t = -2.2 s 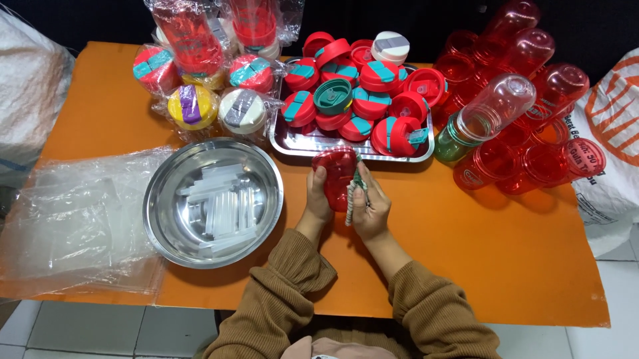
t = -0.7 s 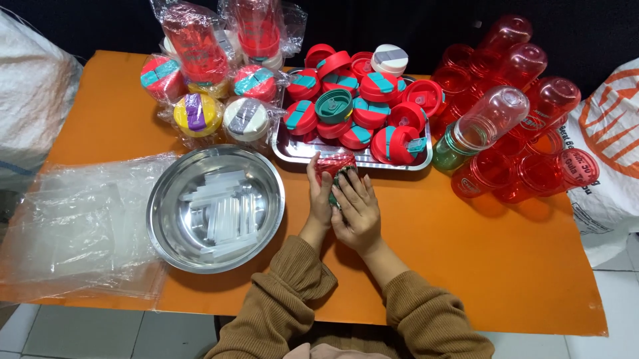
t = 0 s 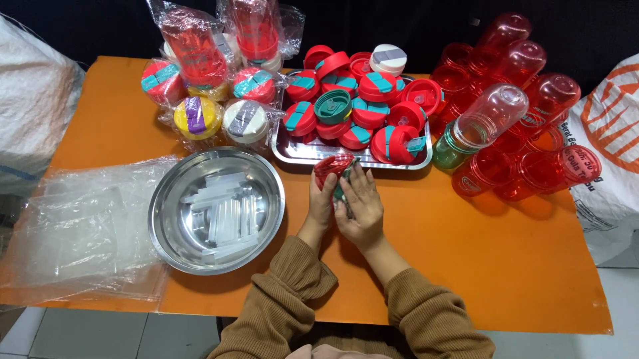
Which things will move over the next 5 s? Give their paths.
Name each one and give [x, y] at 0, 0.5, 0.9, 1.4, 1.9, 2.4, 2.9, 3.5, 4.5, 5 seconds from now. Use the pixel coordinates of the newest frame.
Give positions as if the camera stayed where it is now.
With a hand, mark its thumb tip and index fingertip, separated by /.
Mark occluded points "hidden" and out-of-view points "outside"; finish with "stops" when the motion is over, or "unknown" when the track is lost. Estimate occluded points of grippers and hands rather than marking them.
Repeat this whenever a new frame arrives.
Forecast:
red translucent plastic tumbler: [334, 182] [336, 178] [334, 179] [338, 179] [337, 181] [330, 178] [336, 185] [332, 181] [321, 178] [325, 182]
green and white patterned cloth: [342, 189] [340, 190] [341, 190] [346, 194] [345, 198] [340, 194] [351, 197] [342, 195] [332, 204] [344, 198]
left hand: [338, 174]/[333, 158] [326, 171]/[332, 154] [335, 174]/[329, 156] [333, 172]/[322, 149] [343, 179]/[322, 158] [325, 173]/[316, 152] [334, 178]/[324, 148] [301, 168]/[324, 152] [293, 167]/[322, 154] [298, 167]/[335, 161]
right hand: [340, 199]/[341, 179] [335, 203]/[339, 182] [337, 203]/[342, 181] [346, 198]/[355, 175] [349, 196]/[353, 177] [340, 203]/[347, 178] [355, 201]/[360, 175] [340, 204]/[351, 179] [329, 212]/[338, 189] [343, 201]/[344, 182]

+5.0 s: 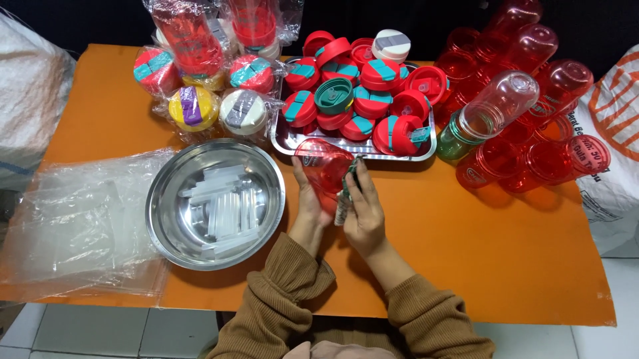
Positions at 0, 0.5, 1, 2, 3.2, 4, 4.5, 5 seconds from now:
red translucent plastic tumbler: [326, 175] [332, 174] [329, 169] [335, 169] [330, 169] [337, 183] [341, 179] [336, 183]
green and white patterned cloth: [345, 191] [355, 184] [336, 189] [357, 197] [338, 185] [350, 194] [350, 192] [355, 191]
left hand: [298, 159]/[336, 152] [305, 159]/[342, 156] [304, 160]/[337, 159] [305, 169]/[321, 149] [328, 169]/[321, 150] [326, 171]/[342, 156] [332, 171]/[331, 145] [331, 173]/[335, 147]
right hand: [344, 195]/[346, 175] [357, 193]/[354, 172] [335, 203]/[327, 189] [370, 190]/[372, 166] [337, 197]/[336, 178] [354, 204]/[352, 178] [350, 202]/[351, 179] [358, 199]/[355, 174]

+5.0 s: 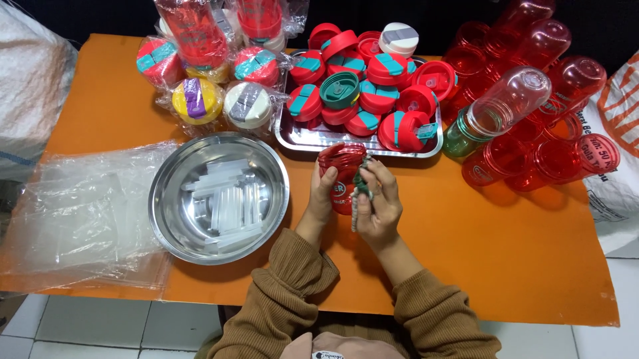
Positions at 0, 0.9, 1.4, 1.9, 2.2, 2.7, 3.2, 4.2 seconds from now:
green and white patterned cloth: [360, 187] [349, 191] [363, 190] [351, 191] [336, 190] [358, 190] [374, 181] [366, 183]
left hand: [336, 168]/[341, 142] [339, 168]/[340, 142] [312, 161]/[337, 142] [314, 157]/[330, 138] [333, 159]/[349, 143] [302, 155]/[336, 139] [305, 151]/[340, 142] [321, 160]/[352, 143]
right hand: [364, 195]/[361, 170] [345, 202]/[348, 179] [368, 194]/[366, 169] [345, 205]/[350, 180] [332, 198]/[333, 186] [360, 194]/[359, 168] [372, 175]/[376, 162] [364, 182]/[365, 170]

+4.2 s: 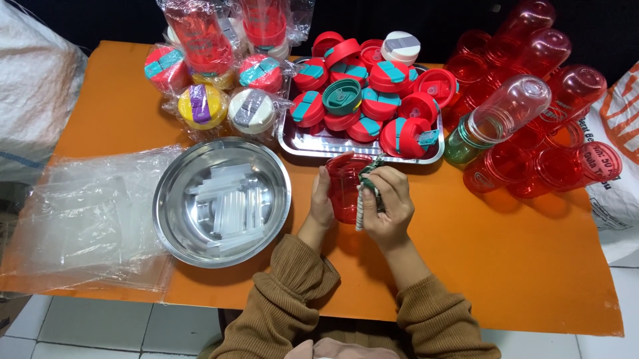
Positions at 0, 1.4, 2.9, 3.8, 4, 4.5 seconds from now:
left hand: [322, 166]/[353, 148] [333, 169]/[346, 147] [321, 163]/[354, 151] [351, 177]/[352, 154] [333, 172]/[341, 151] [348, 178]/[344, 155]
right hand: [364, 187]/[365, 175] [357, 189]/[357, 178] [376, 189]/[369, 176] [358, 195]/[354, 182] [380, 184]/[372, 174] [358, 196]/[354, 183]

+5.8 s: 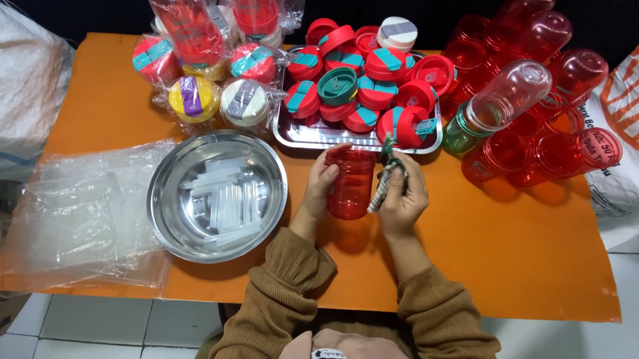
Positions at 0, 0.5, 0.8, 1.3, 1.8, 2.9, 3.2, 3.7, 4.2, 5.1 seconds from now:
green and white patterned cloth: [386, 172] [368, 178] [370, 176] [376, 175] [373, 175] [372, 176] [367, 179] [374, 177] [372, 174] [366, 175]
left hand: [337, 168]/[351, 143] [348, 171]/[344, 143] [351, 173]/[342, 143] [341, 171]/[350, 146] [344, 176]/[339, 137] [351, 187]/[340, 149] [351, 183]/[338, 137] [332, 174]/[347, 156] [361, 193]/[341, 146] [365, 185]/[339, 138]
right hand: [399, 169]/[393, 156] [364, 173]/[365, 167] [369, 172]/[367, 168] [377, 171]/[374, 166] [373, 171]/[372, 166] [371, 178]/[370, 171] [364, 185]/[364, 176] [375, 180]/[375, 170] [377, 174]/[376, 166] [368, 180]/[366, 171]

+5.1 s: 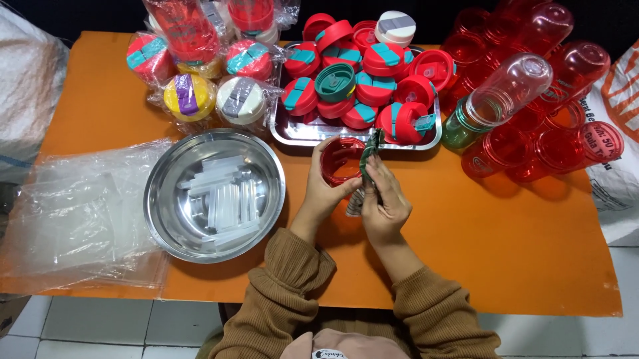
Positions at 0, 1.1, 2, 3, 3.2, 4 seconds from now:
red translucent plastic tumbler: [343, 172] [357, 186] [352, 170] [351, 189] [347, 185] [349, 200]
green and white patterned cloth: [365, 172] [381, 173] [382, 179] [372, 169] [372, 171] [369, 175]
left hand: [365, 182]/[338, 134] [365, 204]/[349, 154] [369, 194]/[341, 145] [345, 197]/[352, 154] [346, 191]/[344, 152] [335, 194]/[362, 168]
right hand: [368, 177]/[366, 168] [394, 171]/[385, 161] [385, 161]/[382, 157] [382, 165]/[373, 161] [381, 169]/[370, 165] [377, 172]/[366, 170]

